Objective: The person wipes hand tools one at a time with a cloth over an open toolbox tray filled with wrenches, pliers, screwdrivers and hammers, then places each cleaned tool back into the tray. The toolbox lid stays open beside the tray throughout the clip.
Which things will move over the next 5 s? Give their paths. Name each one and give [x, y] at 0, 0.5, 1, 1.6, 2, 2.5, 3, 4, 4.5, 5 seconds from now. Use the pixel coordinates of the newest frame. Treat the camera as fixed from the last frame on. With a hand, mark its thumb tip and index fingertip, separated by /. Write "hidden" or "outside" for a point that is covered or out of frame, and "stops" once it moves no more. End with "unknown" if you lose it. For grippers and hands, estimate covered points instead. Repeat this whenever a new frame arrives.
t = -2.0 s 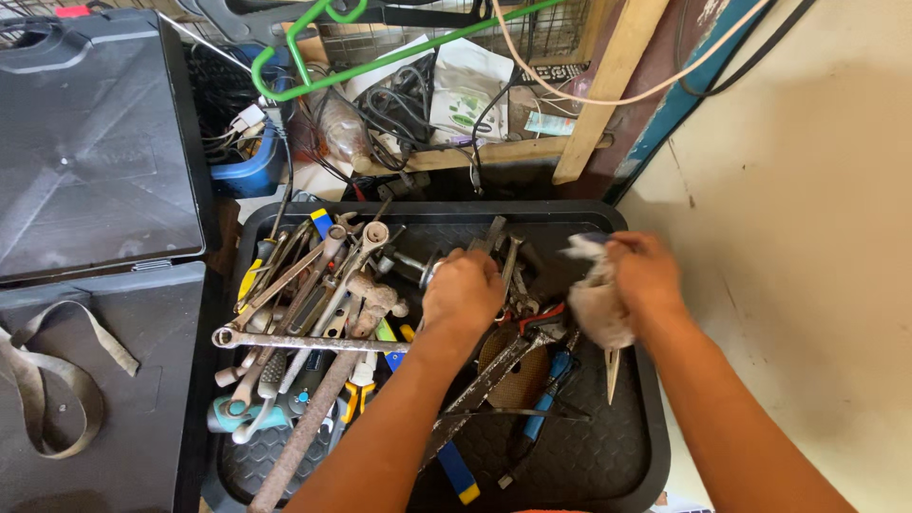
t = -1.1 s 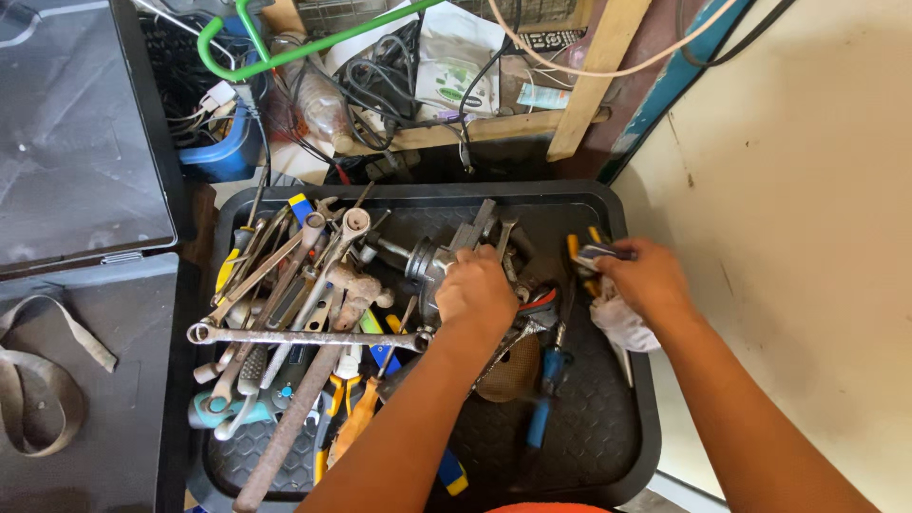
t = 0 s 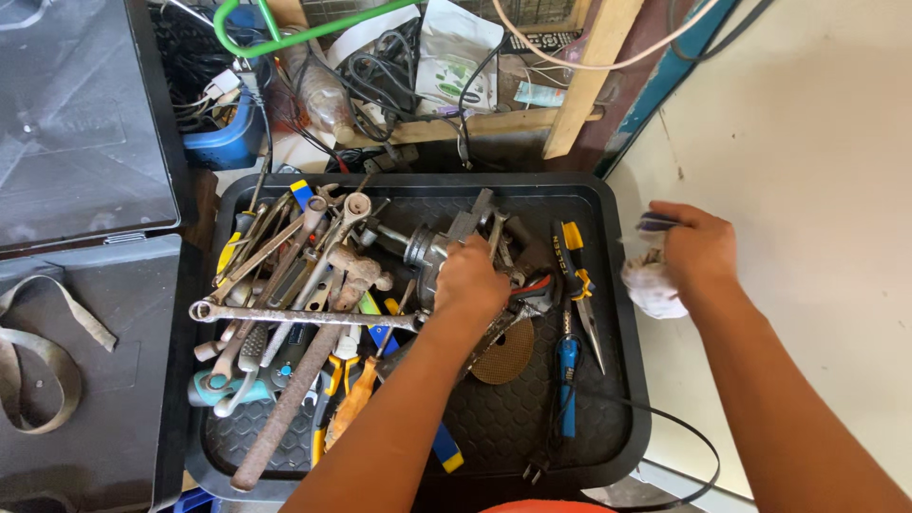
dirty white cloth: [651, 282] [600, 339] [624, 329] [543, 314] [550, 319] [540, 319] [613, 371] [587, 329] [576, 338] [636, 334]
yellow and black long-nose pliers: [581, 289] [583, 270] [588, 283] [585, 242] [585, 242] [585, 242] [583, 277] [537, 252] [530, 248] [601, 232]
left hand: [499, 281]/[476, 254] [496, 283]/[476, 260] [503, 290]/[478, 260] [505, 262]/[495, 266] [512, 285]/[508, 284] [483, 289]/[482, 288] [481, 285]/[475, 282] [515, 280]/[506, 250] [521, 245]/[517, 274] [500, 260]/[497, 263]
right hand: [678, 232]/[650, 206] [563, 292]/[594, 274] [591, 269]/[596, 271] [517, 249]/[519, 227] [522, 254]/[519, 242] [521, 259]/[521, 258] [581, 312]/[598, 317] [582, 251]/[567, 266] [535, 277]/[533, 279] [609, 272]/[609, 267]

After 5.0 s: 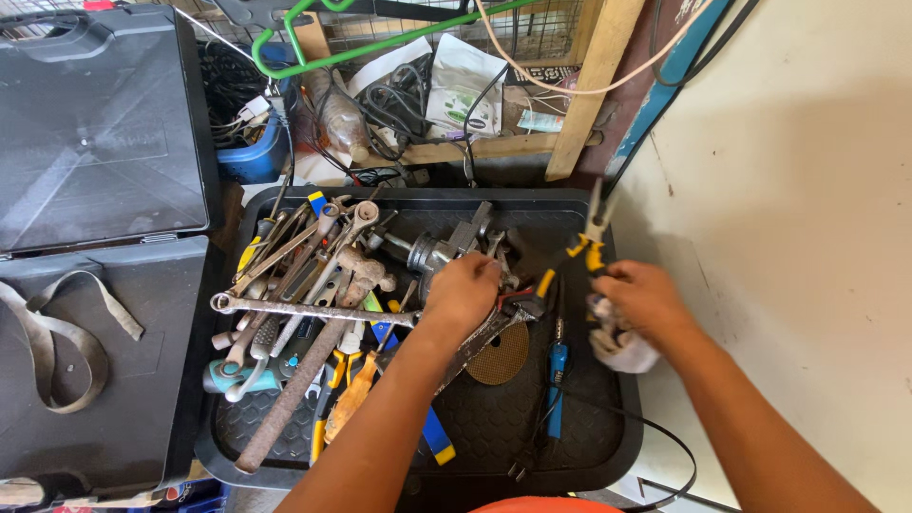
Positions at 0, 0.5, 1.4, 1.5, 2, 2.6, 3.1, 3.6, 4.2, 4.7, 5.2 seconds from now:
dirty white cloth: [623, 342] [617, 338] [528, 334] [518, 330] [477, 360] [452, 340] [449, 348] [444, 338] [488, 310] [571, 347] [551, 306]
yellow and black long-nose pliers: [589, 245] [571, 280] [545, 273] stops
large black and yellow Tolsen screwdriver: hidden hidden hidden hidden hidden [390, 302] [386, 301] [383, 297] [402, 282] [471, 254] [473, 265]
long silver ring wrench: [322, 312] [322, 312] [322, 312] [314, 307] [297, 308] [310, 315] [309, 322] [310, 320] [303, 322] stops
rusty ball-peen hammer: [318, 353] [318, 353] [318, 353] [312, 352] [306, 376] [316, 411] [306, 416] [304, 420] [312, 378] [318, 345] [318, 345]
left hand: [494, 265]/[492, 269] [465, 280]/[465, 278] [427, 280]/[404, 281] [418, 280]/[393, 281] [376, 284]/[381, 270] [349, 279]/[349, 257] [348, 283]/[349, 260] [349, 285]/[349, 260] [347, 277]/[339, 253] [428, 212]/[459, 223] [452, 219]/[478, 232]
right hand: [596, 283]/[598, 280] [582, 292]/[586, 281] [482, 282]/[484, 275] [473, 283]/[475, 275] [415, 325]/[395, 296] [408, 295]/[412, 293] [407, 320]/[416, 310] [399, 320]/[419, 304] [412, 279]/[433, 286] [518, 274]/[501, 297] [525, 242]/[519, 256]

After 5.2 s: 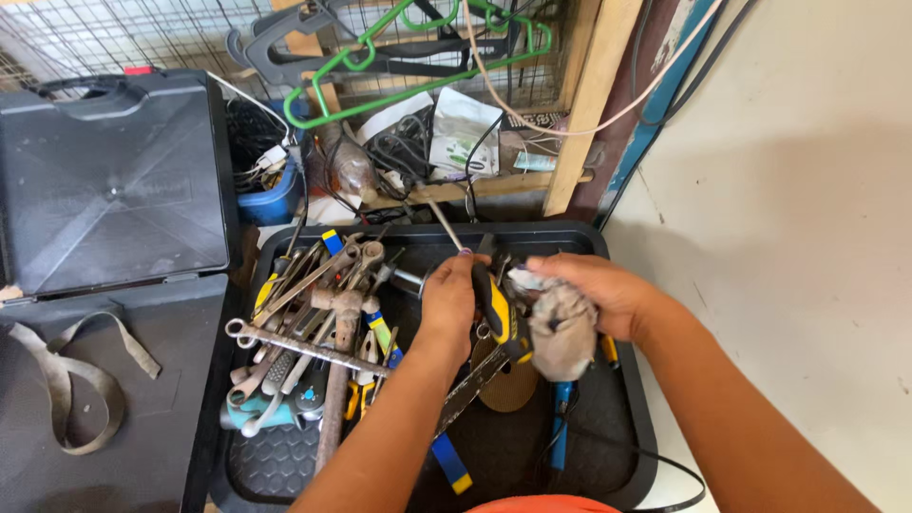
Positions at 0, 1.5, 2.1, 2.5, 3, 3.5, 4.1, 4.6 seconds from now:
dirty white cloth: [561, 328] [634, 321] [620, 368] [595, 339] [570, 329] [543, 331] [489, 318] [483, 320]
large black and yellow Tolsen screwdriver: [487, 292] [545, 354] [583, 311] [579, 369] stops
left hand: [466, 252]/[490, 263] [552, 308]/[552, 323] [577, 315]/[585, 311] [509, 294]/[503, 288] [499, 291]/[489, 301] [474, 297]/[463, 304] [379, 249]/[375, 253] [299, 263]/[295, 254]
right hand: [535, 269]/[529, 283] [616, 262]/[615, 272] [576, 305]/[582, 316] [561, 284]/[578, 285] [532, 270]/[538, 273] [500, 274]/[505, 279] [444, 265]/[449, 267] [441, 270]/[445, 274]

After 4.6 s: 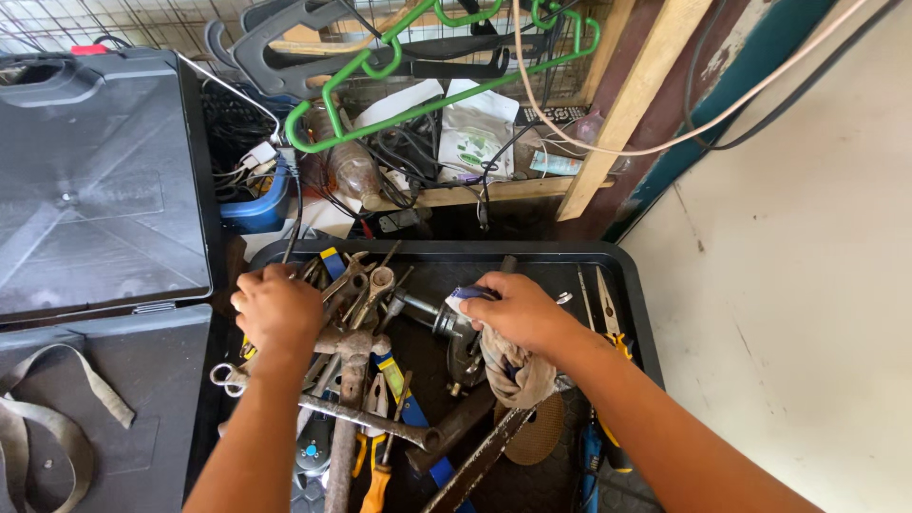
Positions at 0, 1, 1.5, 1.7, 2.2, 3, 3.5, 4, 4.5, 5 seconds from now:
dirty white cloth: [514, 365] [514, 366] [530, 357] [546, 344] [585, 342] [592, 360] [581, 346] [586, 335] [554, 382] [557, 402]
yellow and black screwdriver: [256, 335] [276, 269] [437, 361] [483, 388] [513, 411] [524, 393] [517, 400] [532, 402] [521, 326] [524, 304]
left hand: [294, 285]/[288, 272] [296, 270]/[279, 250] [427, 293]/[452, 268] [486, 318]/[512, 289] [525, 337]/[549, 311] [557, 343]/[541, 292] [567, 343]/[549, 297] [591, 353]/[570, 320] [497, 288]/[518, 304] [504, 286]/[524, 292]
right hand: [466, 306]/[468, 306] [465, 310]/[465, 308] [497, 280]/[501, 281] [524, 262]/[535, 267] [575, 260]/[581, 274] [552, 282]/[559, 294] [570, 261]/[561, 269] [598, 250]/[580, 263] [537, 293]/[528, 314] [529, 290]/[523, 308]

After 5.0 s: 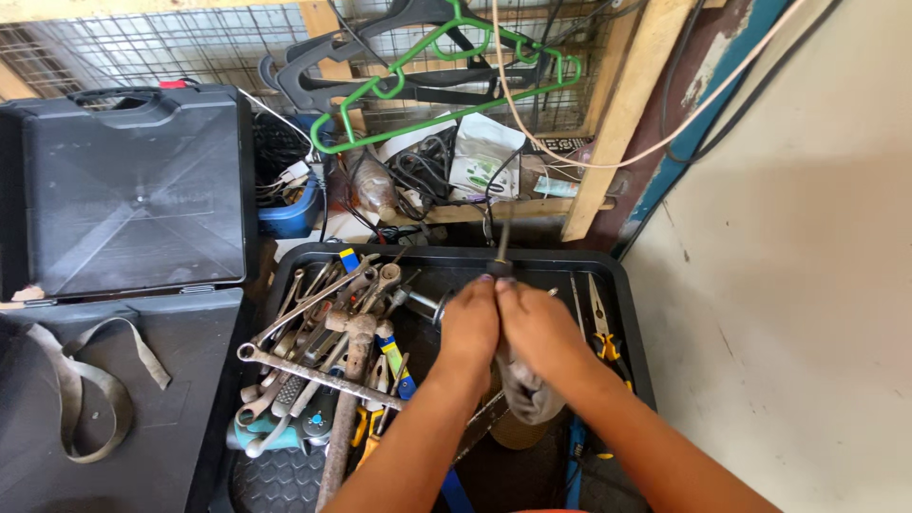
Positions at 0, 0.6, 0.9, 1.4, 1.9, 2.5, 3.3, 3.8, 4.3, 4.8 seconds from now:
dirty white cloth: [529, 385] [499, 327] [518, 297] [529, 305] [557, 275] [590, 260] [562, 260] [563, 303] [639, 288] [609, 330]
yellow and black screwdriver: [499, 292] [474, 291] [488, 305] [518, 335] [530, 337] [546, 342] [543, 314] [549, 327] [532, 353] [582, 374]
left hand: [485, 280]/[505, 288] [457, 269]/[494, 272] [475, 273]/[500, 286] [503, 305]/[526, 307] [529, 305]/[541, 319] [537, 305]/[560, 320] [522, 267]/[540, 288] [525, 278]/[550, 288] [522, 311]/[512, 319] [578, 367]/[544, 348]
right hand: [505, 281]/[503, 302] [493, 298]/[508, 276] [506, 286]/[521, 260] [530, 327]/[528, 287] [558, 271]/[563, 248] [583, 250]/[595, 227] [549, 260]/[558, 228] [558, 308]/[557, 273] [631, 273]/[639, 260] [602, 313]/[615, 299]

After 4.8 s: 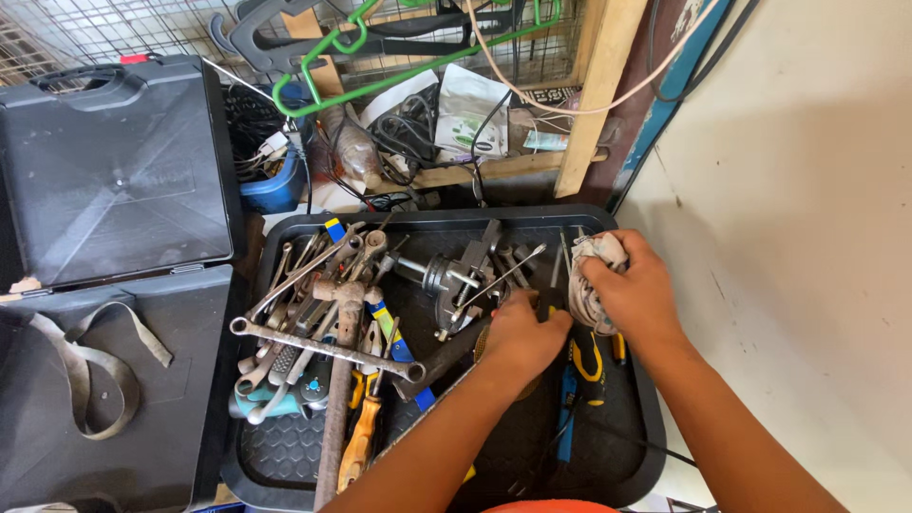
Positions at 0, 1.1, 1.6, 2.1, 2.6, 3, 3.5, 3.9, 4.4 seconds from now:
dirty white cloth: [593, 278] [521, 292] [495, 319] [482, 310] [504, 267] [533, 218] [482, 290] [557, 217] [493, 289]
yellow and black screwdriver: [550, 316] [532, 370] stops
orange-handled screwdriver: [361, 439] hidden hidden [419, 343] [460, 288] [473, 270] [466, 235] [492, 270] [476, 229]
long silver ring wrench: [326, 349] [316, 347] [304, 337] [285, 370] hidden hidden hidden hidden hidden
left hand: [562, 316]/[530, 301] [407, 324]/[392, 307] [431, 273]/[434, 263] [469, 207]/[476, 213] [465, 256]/[485, 281] [473, 254]/[493, 287] [448, 232]/[477, 256] [491, 247]/[506, 280] [460, 225]/[483, 240]
right hand: [585, 260]/[598, 246] [505, 279]/[510, 259] [476, 304]/[474, 279] [472, 276]/[459, 256] [488, 249]/[503, 231] [530, 199]/[549, 175] [472, 293]/[470, 259] [554, 197]/[569, 172] [482, 286]/[484, 251]

